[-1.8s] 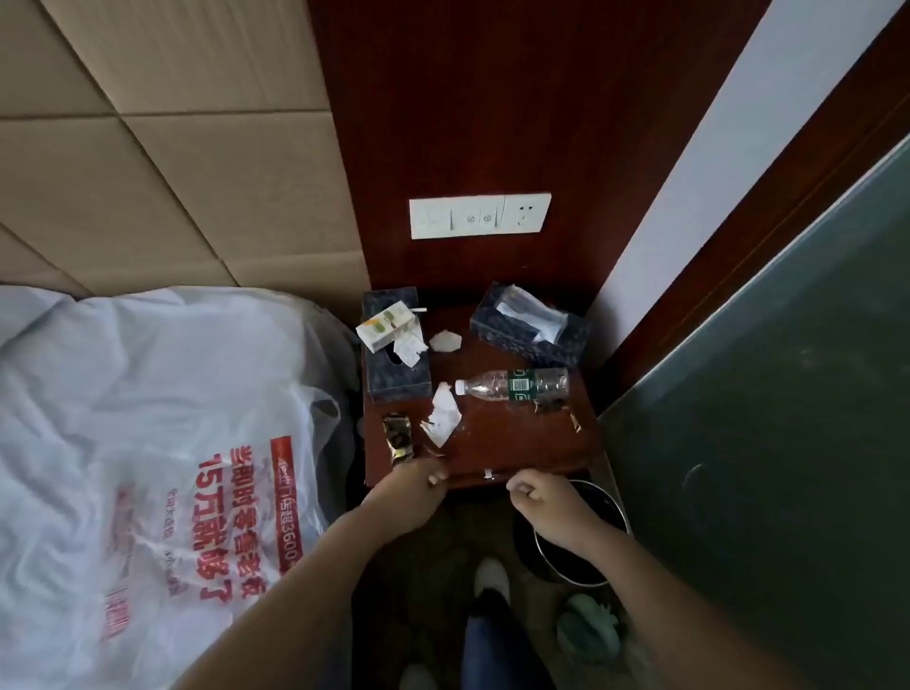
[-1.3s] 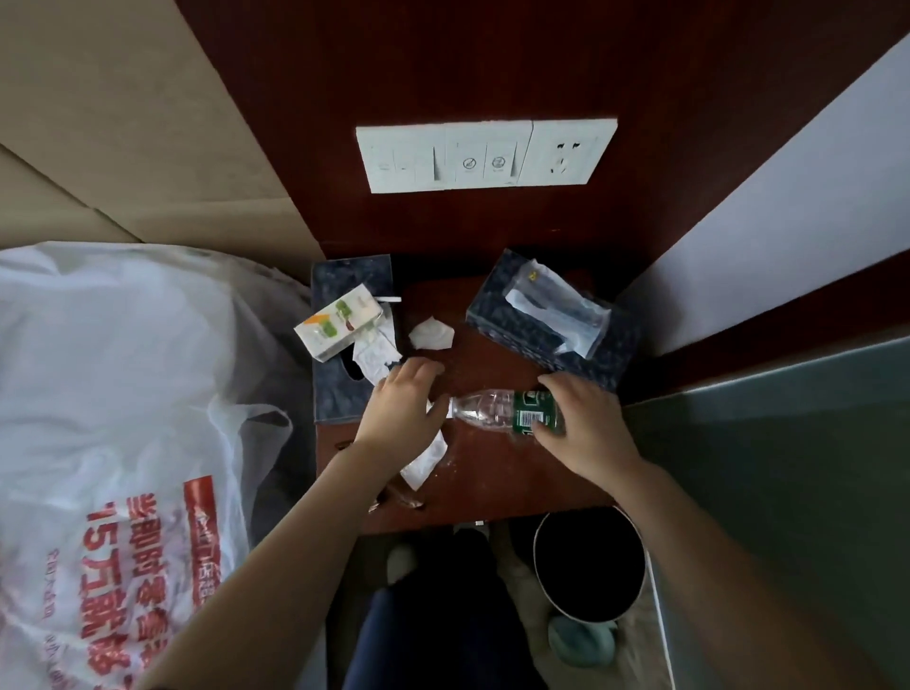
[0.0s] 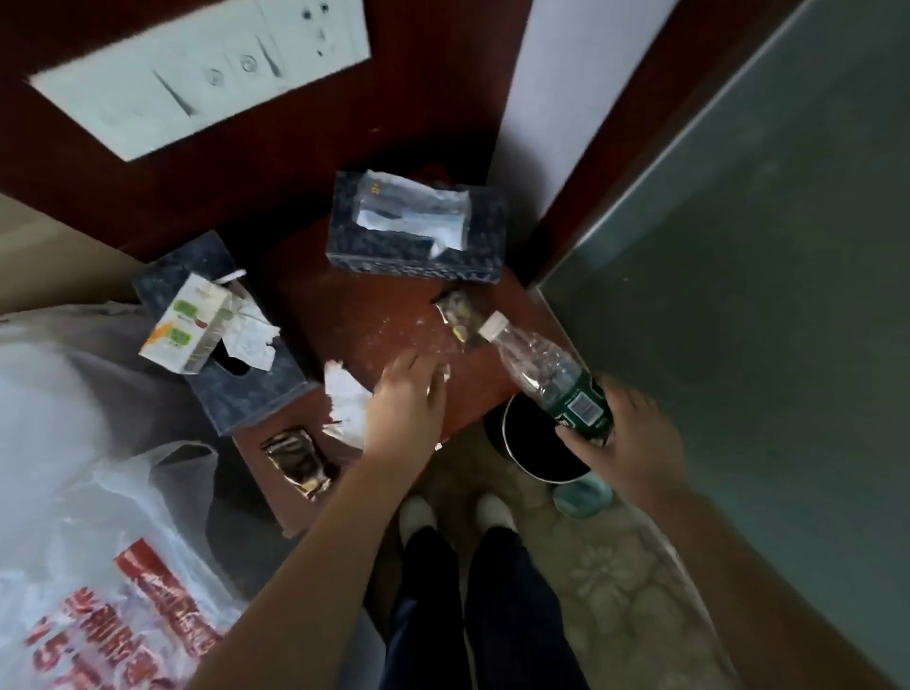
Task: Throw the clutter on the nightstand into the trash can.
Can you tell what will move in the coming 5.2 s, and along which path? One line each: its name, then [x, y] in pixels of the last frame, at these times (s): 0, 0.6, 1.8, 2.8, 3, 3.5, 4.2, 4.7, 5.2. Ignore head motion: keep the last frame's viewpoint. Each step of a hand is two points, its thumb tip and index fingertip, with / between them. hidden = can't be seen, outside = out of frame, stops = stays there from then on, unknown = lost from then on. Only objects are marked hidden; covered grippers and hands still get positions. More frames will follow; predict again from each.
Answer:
clear plastic bottle with green label: [552, 380] [587, 445] hidden hidden hidden hidden hidden hidden hidden
small crumpled white tissue: [444, 373] [547, 443] hidden hidden hidden hidden hidden hidden hidden
long white tissue scrap: [347, 404] [347, 404] [495, 393] hidden hidden hidden hidden hidden hidden
dark snack wrapper: [459, 314] [459, 314] [565, 376] hidden hidden hidden hidden hidden hidden
gold and black foil wrapper: [297, 461] [297, 461] [297, 461] [291, 455] [293, 447] [322, 444] [536, 431] hidden hidden
crumpled white tissue: [250, 333] [250, 333] [250, 333] [250, 333] [250, 333] [265, 331] [588, 422] hidden hidden
left hand: [435, 373]/[443, 369] [550, 449]/[545, 425] [487, 415]/[497, 402] [315, 480]/[285, 468] [308, 453]/[249, 453] [299, 474]/[287, 441] [546, 447]/[538, 421] [515, 424]/[497, 394] [240, 363]/[172, 305]
right hand: [559, 432]/[592, 382] [583, 459]/[599, 429] [565, 393]/[566, 377] [382, 419]/[373, 377] [273, 379]/[264, 323] [277, 338]/[270, 331] [598, 431]/[596, 428] [558, 398]/[557, 375] [403, 253]/[407, 193]

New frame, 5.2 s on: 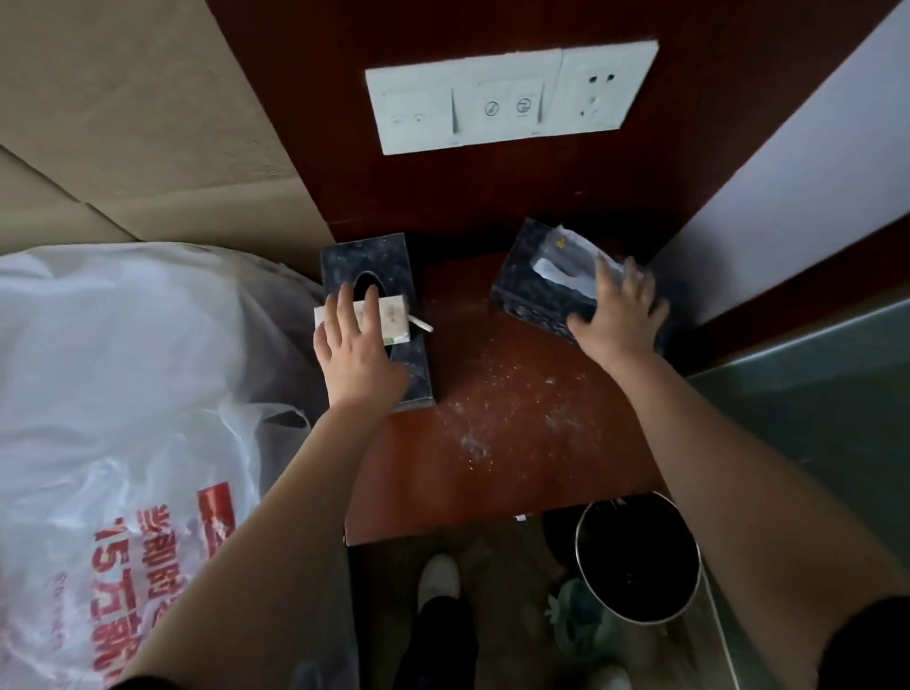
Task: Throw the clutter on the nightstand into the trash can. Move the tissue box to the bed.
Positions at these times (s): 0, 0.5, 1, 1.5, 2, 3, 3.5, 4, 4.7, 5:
small drink carton with straw: [364, 322] [446, 337] [616, 542] [581, 529] stops
clear plastic wrapper: [576, 263] [607, 290] [698, 560] [635, 546] stops
dark blue tissue box: [374, 322] [374, 322] [374, 322] [374, 322] [374, 322] [379, 356] [217, 651] outside outside outside
dark blue tissue box: [576, 287] [576, 287] [576, 287] [576, 287] [576, 287] [549, 306] [431, 458] [118, 564] [78, 605] [91, 599]
left hand: [393, 358]/[365, 286] [448, 361]/[417, 320] [652, 583]/[623, 548] [639, 574]/[608, 545] [490, 406]/[431, 377] [438, 390]/[403, 401] [322, 637]/[292, 673] outside outside [322, 635]/[267, 621]
right hand: [573, 313]/[600, 260] [637, 344]/[628, 359] [724, 607]/[731, 628] [693, 584]/[691, 561] [633, 397]/[658, 328] [547, 360]/[563, 337] [439, 542]/[448, 496] [120, 662]/[131, 610] [107, 654]/[92, 598] [414, 597]/[406, 558]

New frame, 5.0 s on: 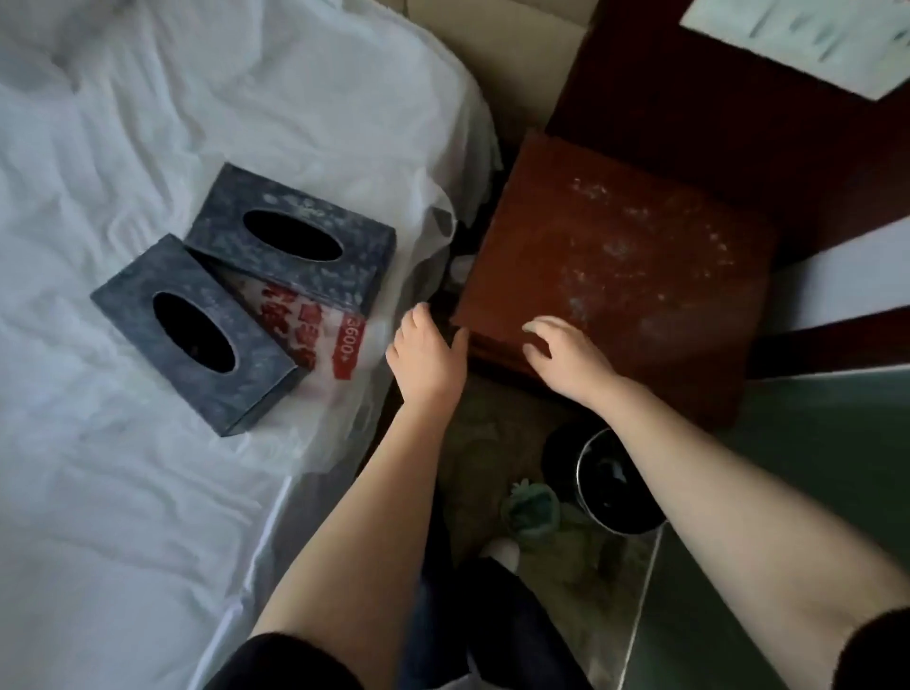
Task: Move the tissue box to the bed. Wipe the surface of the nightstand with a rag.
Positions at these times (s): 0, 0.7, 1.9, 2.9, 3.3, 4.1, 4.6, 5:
blue-green rag: [530, 509] [530, 509] [554, 488] [581, 273] [542, 284] [596, 324] [616, 334] [680, 314]
left hand: [460, 325]/[421, 303] [566, 511]/[563, 495] [557, 479]/[562, 466] [529, 253]/[526, 208] [524, 255]/[527, 211] [567, 285]/[585, 256] [585, 307]/[596, 266] [589, 306]/[597, 266]
right hand: [523, 343]/[521, 325] [592, 547]/[590, 538] [568, 506]/[576, 485] [579, 272]/[585, 250] [548, 286]/[555, 261] [591, 321]/[611, 302] [609, 335]/[628, 310] [675, 314]/[698, 294]

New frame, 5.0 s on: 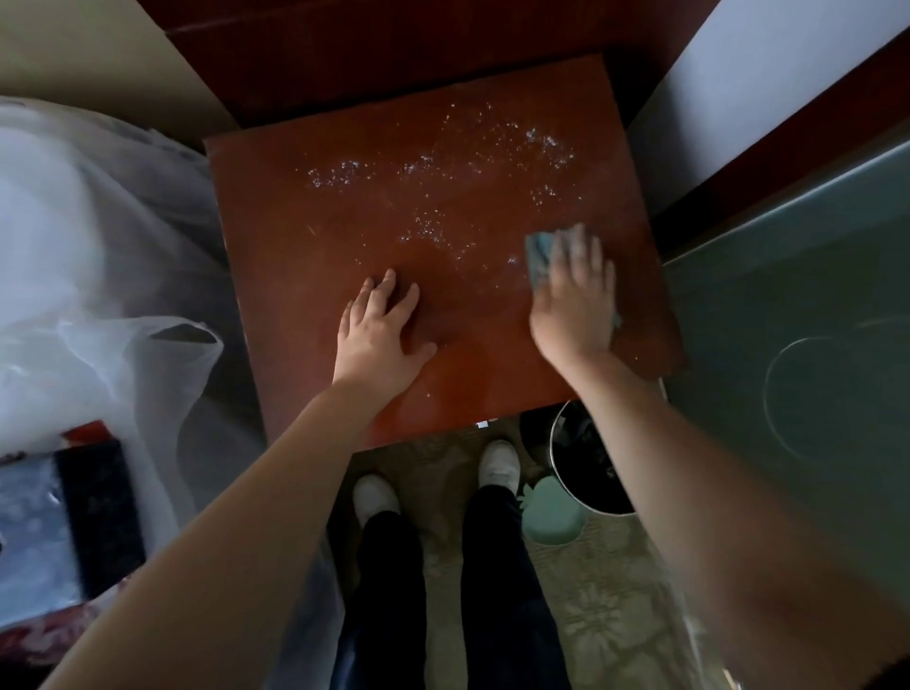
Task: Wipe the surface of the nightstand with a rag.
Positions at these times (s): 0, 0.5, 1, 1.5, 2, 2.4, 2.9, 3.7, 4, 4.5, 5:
blue-green rag: [557, 265] [618, 253] [617, 225] [663, 281] [543, 110] [500, 173] [515, 111] [364, 118] [277, 152] [426, 262] [442, 275]
left hand: [434, 338]/[414, 275] [477, 315]/[434, 239] [521, 235]/[480, 158] [523, 235]/[483, 161] [485, 196]/[438, 119] [519, 201]/[497, 158] [527, 135]/[529, 85] [380, 137]/[364, 90] [315, 175]/[280, 131] [431, 295]/[440, 239] [460, 278]/[452, 242]
right hand: [547, 276]/[562, 230] [610, 264]/[626, 225] [613, 237]/[622, 202] [655, 292]/[673, 270] [525, 128]/[527, 80] [566, 191]/[586, 150] [569, 198]/[583, 160] [512, 208]/[529, 157] [501, 207]/[523, 155] [540, 246]/[565, 195] [502, 284]/[525, 226]

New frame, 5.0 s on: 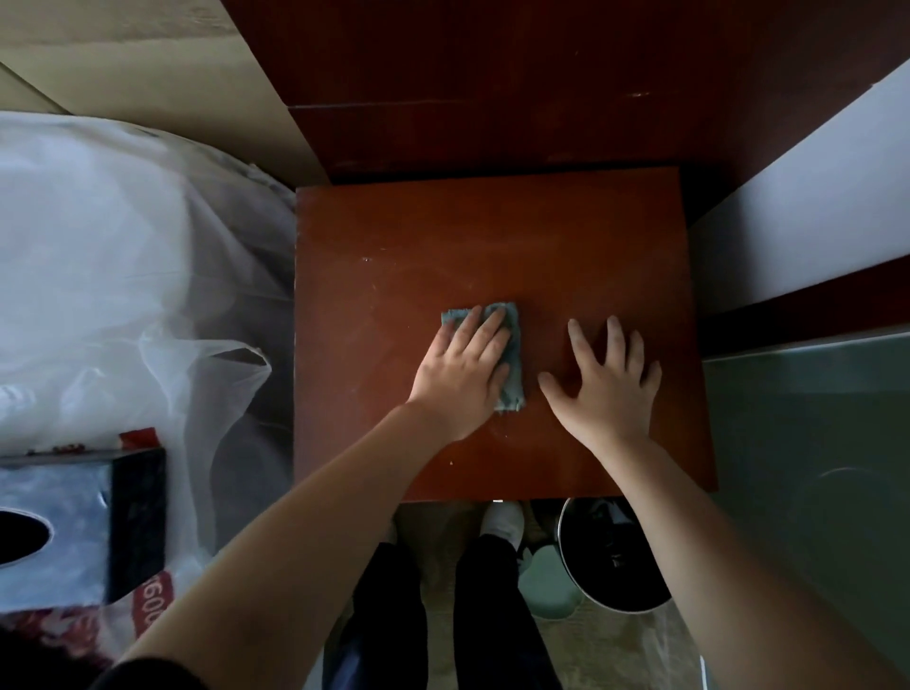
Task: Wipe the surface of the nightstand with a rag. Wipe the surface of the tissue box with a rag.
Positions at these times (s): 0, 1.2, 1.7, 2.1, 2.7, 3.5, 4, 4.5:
dark blue tissue box: [68, 529] [68, 529] [68, 529] [68, 529] [68, 529] [68, 529] [68, 529] [72, 492]
blue-green rag: [486, 353] [460, 412] [331, 356] [465, 460] [356, 460] [410, 401] [263, 454] outside
left hand: [504, 361]/[501, 322] [476, 440]/[464, 390] [342, 370]/[317, 333] [486, 487]/[465, 443] [366, 487]/[359, 445] [309, 423]/[298, 390] outside outside
right hand: [543, 371]/[575, 319] [516, 375]/[552, 323] [512, 389]/[549, 338] [549, 423]/[575, 375] [539, 426]/[572, 384] [404, 430]/[398, 365] [270, 456]/[253, 440] outside

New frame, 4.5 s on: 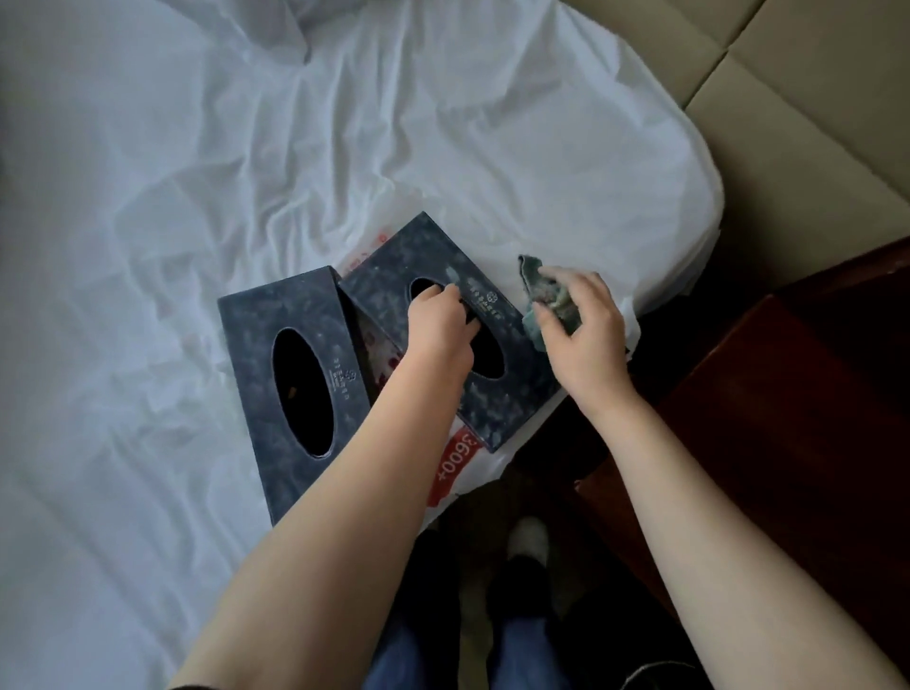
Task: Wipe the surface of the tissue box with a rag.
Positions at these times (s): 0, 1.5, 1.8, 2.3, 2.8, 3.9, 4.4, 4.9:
dark blue tissue box: [455, 329] [475, 337] stops
blue-green rag: [547, 300] [491, 309] [493, 305] [422, 264] [442, 271] [479, 407] [498, 396] [530, 403]
left hand: [457, 293]/[464, 286] [448, 323]/[427, 335] [448, 323]/[419, 320] [439, 324]/[390, 293] [460, 274]/[449, 255] [490, 423]/[487, 380] [468, 390]/[482, 373] [455, 392]/[456, 345]
right hand: [540, 304]/[541, 273] [520, 332]/[492, 305] [519, 325]/[489, 293] [444, 281]/[420, 221] [491, 301]/[485, 253] [492, 303]/[479, 256] [491, 435]/[505, 355] [508, 430]/[535, 381]

